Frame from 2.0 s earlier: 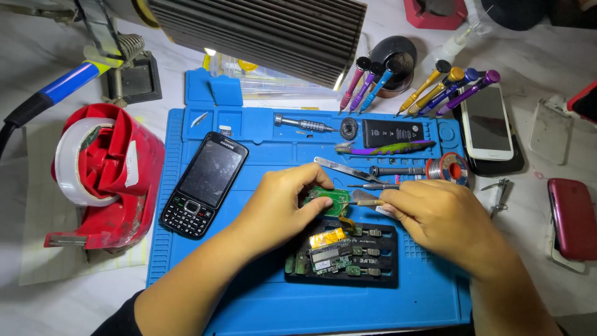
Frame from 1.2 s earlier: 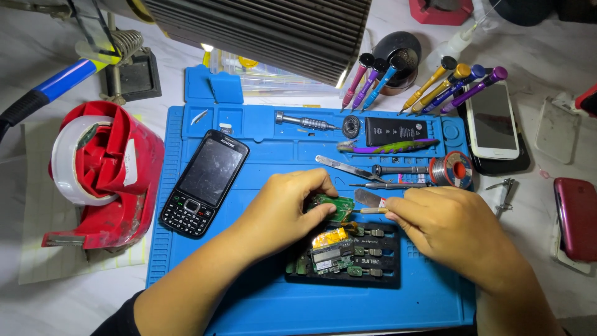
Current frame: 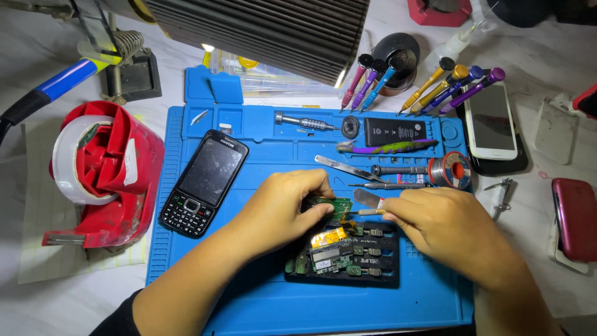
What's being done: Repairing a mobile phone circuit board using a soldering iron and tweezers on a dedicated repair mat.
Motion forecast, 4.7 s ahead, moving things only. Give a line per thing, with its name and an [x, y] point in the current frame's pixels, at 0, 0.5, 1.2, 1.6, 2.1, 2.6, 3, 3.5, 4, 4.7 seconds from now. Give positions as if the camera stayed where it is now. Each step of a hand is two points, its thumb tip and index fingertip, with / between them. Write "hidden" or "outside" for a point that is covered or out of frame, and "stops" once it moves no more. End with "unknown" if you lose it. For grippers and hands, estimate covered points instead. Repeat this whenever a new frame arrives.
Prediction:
craft knife with brass-coloured handle: [378, 212] [378, 205] [374, 222] [372, 217] [371, 222] [369, 222] [370, 223] [368, 221] [370, 216] [373, 212]
left hand: [329, 209]/[323, 202] [332, 202]/[326, 196] [332, 218]/[330, 212] [332, 215]/[328, 210] [332, 215]/[330, 209] [333, 215]/[331, 207] [333, 214]/[330, 208] [332, 212]/[330, 210] [330, 195]/[326, 189] [331, 203]/[327, 197]
right hand: [387, 216]/[384, 209] [387, 207]/[388, 205] [383, 225]/[394, 231] [377, 219]/[388, 220] [379, 223]/[388, 229] [376, 223]/[389, 231] [376, 225]/[384, 232] [375, 222]/[387, 226] [372, 218]/[377, 212] [380, 214]/[385, 217]

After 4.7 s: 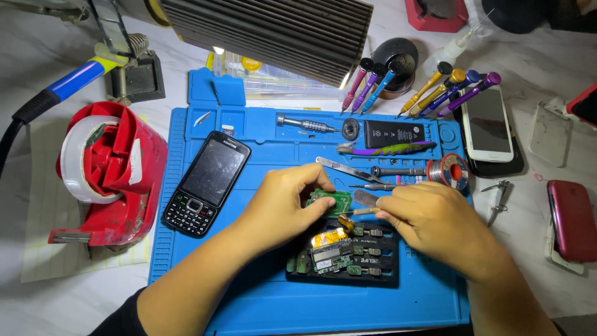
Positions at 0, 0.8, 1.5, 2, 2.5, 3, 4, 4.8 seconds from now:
right hand: [380, 213]/[385, 217] [380, 217]/[382, 216] [379, 217]/[382, 216] [378, 218]/[381, 219] [379, 223]/[392, 226] [380, 214]/[392, 220] [379, 216]/[395, 222] [378, 224]/[389, 228]

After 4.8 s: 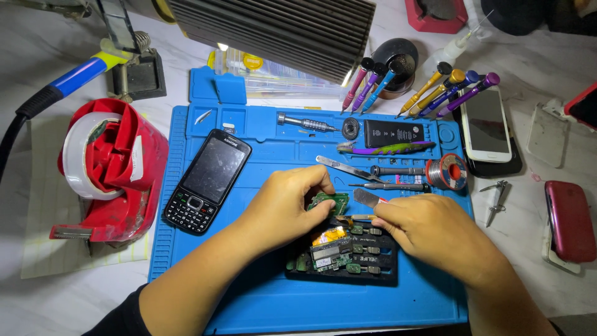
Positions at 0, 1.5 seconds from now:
small green circuit board: [329, 203] [307, 162]
craft knife with brass-coloured handle: [370, 217] [368, 198]
left hand: [330, 204]/[326, 198] [307, 159]/[300, 134]
right hand: [377, 222]/[388, 226] [374, 197]/[379, 193]

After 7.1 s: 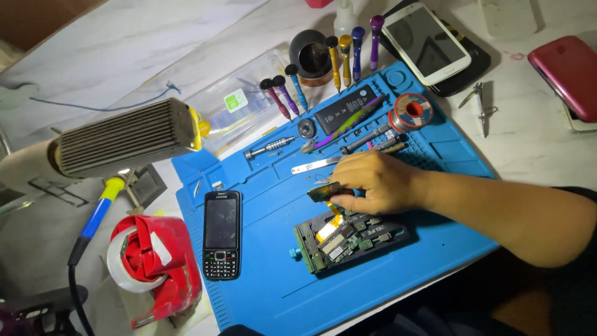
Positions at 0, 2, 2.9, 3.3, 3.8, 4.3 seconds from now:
small green circuit board: [326, 192] [347, 233] [338, 232] [348, 229] [345, 232] [347, 234]
right hand: [330, 197]/[343, 196] [360, 232]/[384, 229] [344, 227]/[371, 230] [348, 197]/[374, 211] [347, 202]/[374, 212] [348, 205]/[376, 215]

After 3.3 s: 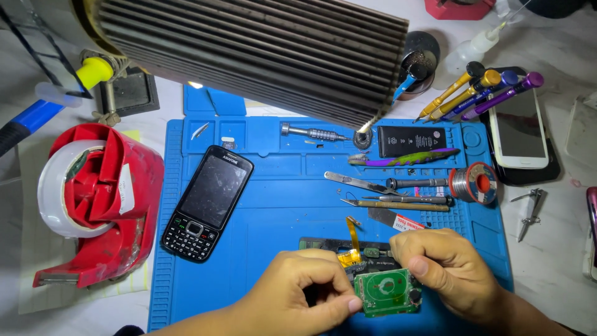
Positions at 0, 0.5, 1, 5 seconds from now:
small green circuit board: [386, 292] [384, 297] [383, 298] [375, 255]
left hand: [360, 300]/[346, 306] [358, 303]/[346, 306] [358, 307]/[346, 305] [354, 252]/[343, 265]
right hand: [410, 259]/[421, 283] [404, 263]/[420, 285] [401, 266]/[420, 288] [448, 320]/[433, 324]

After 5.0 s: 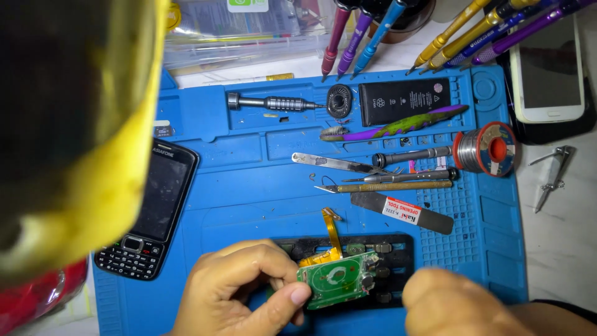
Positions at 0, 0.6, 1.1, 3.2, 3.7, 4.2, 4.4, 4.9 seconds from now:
small green circuit board: [338, 281] [341, 297] [345, 310] hidden [391, 152] [414, 175] [425, 178] [374, 194]
left hand: [306, 283]/[296, 296] [307, 302]/[298, 306] [309, 313]/[304, 317] outside unknown
right hand: outside [384, 273]/[375, 271] [383, 288]/[378, 287] unknown

